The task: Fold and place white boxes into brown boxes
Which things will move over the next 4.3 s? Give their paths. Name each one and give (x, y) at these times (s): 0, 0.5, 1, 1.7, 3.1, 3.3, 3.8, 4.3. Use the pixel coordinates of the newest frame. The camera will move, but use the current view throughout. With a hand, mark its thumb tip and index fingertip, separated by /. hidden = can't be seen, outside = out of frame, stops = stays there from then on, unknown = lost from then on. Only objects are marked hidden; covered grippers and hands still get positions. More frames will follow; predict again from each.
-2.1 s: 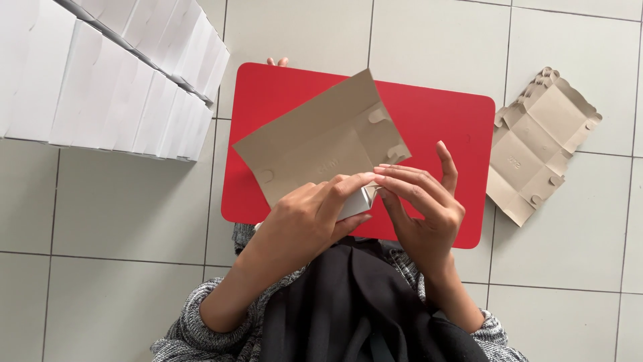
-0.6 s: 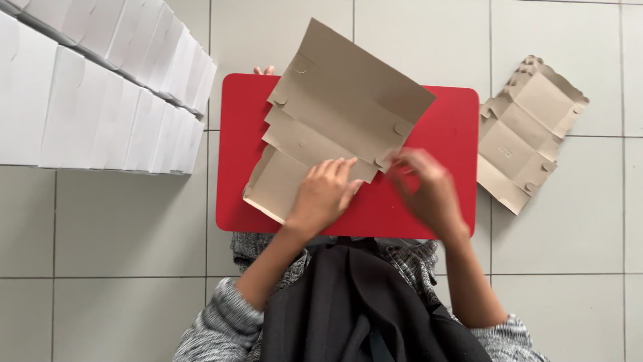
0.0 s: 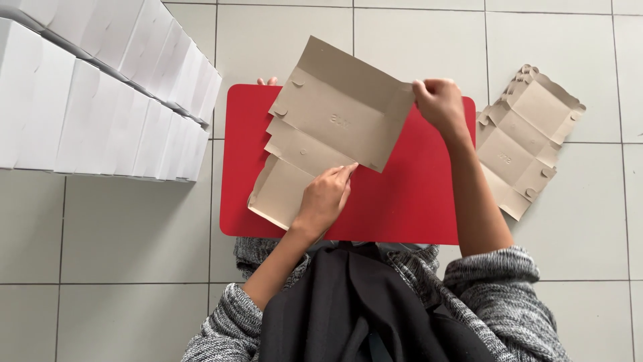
white folding cardboard box: (323, 136) (327, 133) (306, 158) (310, 149) (310, 152) (311, 148) (317, 141) (310, 138)
left hand: (346, 183)/(355, 165) (347, 190)/(363, 170) (355, 196)/(354, 169) (347, 190)/(345, 196) (351, 197)/(356, 180) (353, 202)/(355, 181) (348, 199)/(353, 169) (336, 185)/(339, 178)
right hand: (413, 88)/(416, 105) (408, 69)/(414, 84) (357, 189)/(366, 192) (388, 185)/(395, 190) (359, 191)/(359, 193) (354, 190)/(355, 189) (350, 184)/(367, 179) (355, 191)/(358, 190)

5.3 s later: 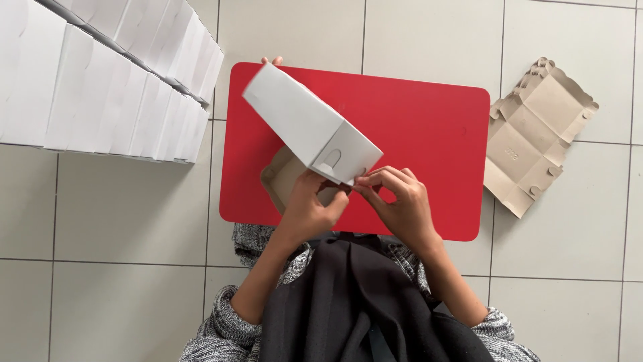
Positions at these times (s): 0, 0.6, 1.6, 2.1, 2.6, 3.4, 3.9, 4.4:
white folding cardboard box: (306, 136) (316, 144) (355, 162) (355, 161) (364, 157) (346, 160) (339, 164) (334, 165)
left hand: (348, 190)/(353, 181) (340, 178)/(365, 170) (372, 183)/(374, 186) (330, 124)/(353, 136) (335, 144)/(335, 156) (352, 161)/(359, 150) (357, 159)/(363, 166) (354, 159)/(361, 163)
right hand: (355, 185)/(360, 184) (427, 193)/(384, 143) (406, 173)/(418, 138) (399, 169)/(398, 141) (405, 141)/(386, 130) (357, 202)/(373, 137) (367, 154)/(369, 154) (353, 162)/(349, 149)

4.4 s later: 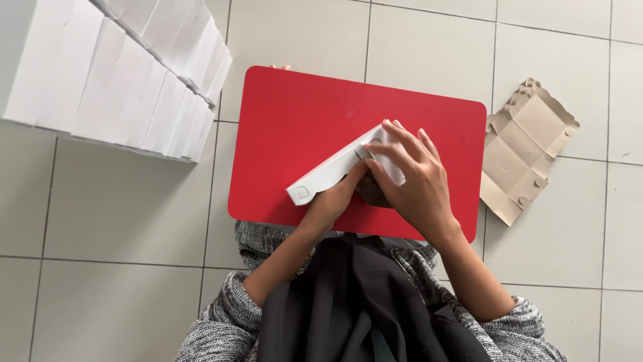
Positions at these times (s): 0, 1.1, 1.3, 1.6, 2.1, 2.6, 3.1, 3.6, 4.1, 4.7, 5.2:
white folding cardboard box: (350, 164) (351, 171) (350, 174) (355, 173) (355, 166) (353, 163) (371, 191) (380, 213) (360, 185) (360, 178) (349, 160)
left hand: (368, 158)/(373, 163) (378, 193)/(383, 197) (367, 186)/(370, 187) (373, 183)/(373, 186) (371, 178)/(371, 181) (374, 193)/(367, 172) (290, 182)/(284, 142) (372, 210)/(345, 152) (343, 182)/(332, 139) (345, 175)/(326, 136) (365, 203)/(364, 137)
right hand: (369, 161)/(367, 148) (370, 177)/(373, 149) (374, 191)/(389, 168) (400, 190)/(407, 190) (392, 183)/(397, 185) (381, 191)/(379, 177) (434, 145)/(426, 146) (394, 191)/(393, 151) (370, 241)/(367, 199) (368, 227)/(367, 192) (378, 173)/(399, 139)

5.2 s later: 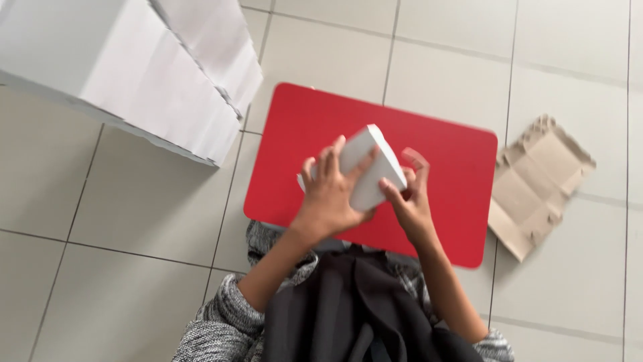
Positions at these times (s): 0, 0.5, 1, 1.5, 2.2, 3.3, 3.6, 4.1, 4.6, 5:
white folding cardboard box: (360, 169) (352, 173) (386, 148) (567, 149) outside hidden hidden hidden hidden hidden
white folding cardboard box: (537, 188) (537, 188) (537, 188) (537, 188) (537, 188) (537, 188) (537, 188) (537, 188) (632, 159) outside
left hand: (372, 211)/(375, 147) (343, 214)/(322, 178) (389, 231)/(338, 161) (549, 203)/(534, 141) (614, 168)/(627, 116) (466, 250)/(486, 224) (488, 200)/(504, 174) (461, 210)/(474, 199) (469, 204)/(470, 203) (477, 219)/(477, 215)
right hand: (386, 183)/(409, 155) (391, 174)/(389, 158) (468, 149)/(436, 127) (634, 172)/(599, 155) outside (525, 247)/(550, 239) (531, 190)/(560, 181) (484, 229)/(497, 198) (499, 219)/(499, 211) (591, 214)/(581, 205)

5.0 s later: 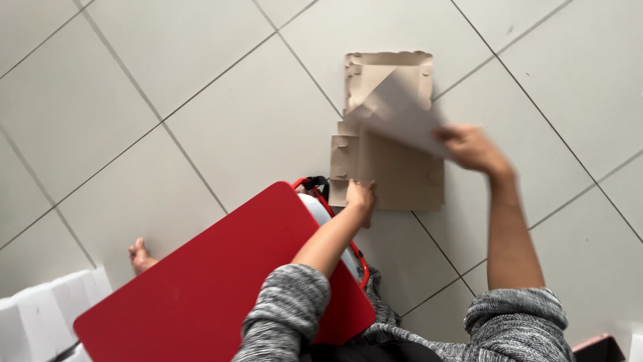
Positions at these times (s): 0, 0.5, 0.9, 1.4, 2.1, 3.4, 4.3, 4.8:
white folding cardboard box: (400, 116) (313, 216) outside outside outside outside outside outside
left hand: (372, 213)/(374, 199) (356, 167)/(364, 165) (130, 296)/(138, 265) outside/(243, 341) outside (218, 322)/(184, 306) (215, 306)/(194, 283) (228, 296)/(211, 273)
right hand: (446, 142)/(434, 134) (410, 259)/(391, 256) (281, 352)/(278, 356) (273, 347)/(241, 315) (302, 360)/(285, 361) (211, 293)/(192, 262) (230, 285)/(223, 262) (231, 288)/(217, 264)

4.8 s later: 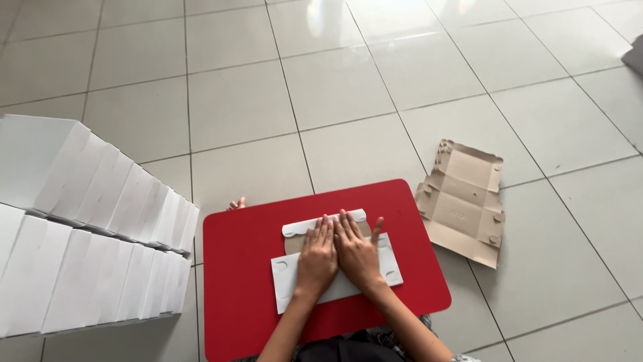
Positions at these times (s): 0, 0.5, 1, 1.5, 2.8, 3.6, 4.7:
white folding cardboard box: (335, 261) (336, 264) (340, 254) (323, 262) (293, 251) (314, 260) (312, 265)
left hand: (329, 247)/(330, 221) (300, 228)/(312, 220) (323, 254)/(334, 250) (335, 253)/(330, 253) (321, 269)/(324, 265) (291, 302)/(297, 306) (316, 291)/(317, 266)
right hand: (336, 240)/(337, 216) (357, 230)/(379, 205) (377, 234)/(378, 236) (354, 252)/(353, 254) (334, 268)/(336, 271) (371, 227)/(370, 204) (335, 282)/(344, 283)

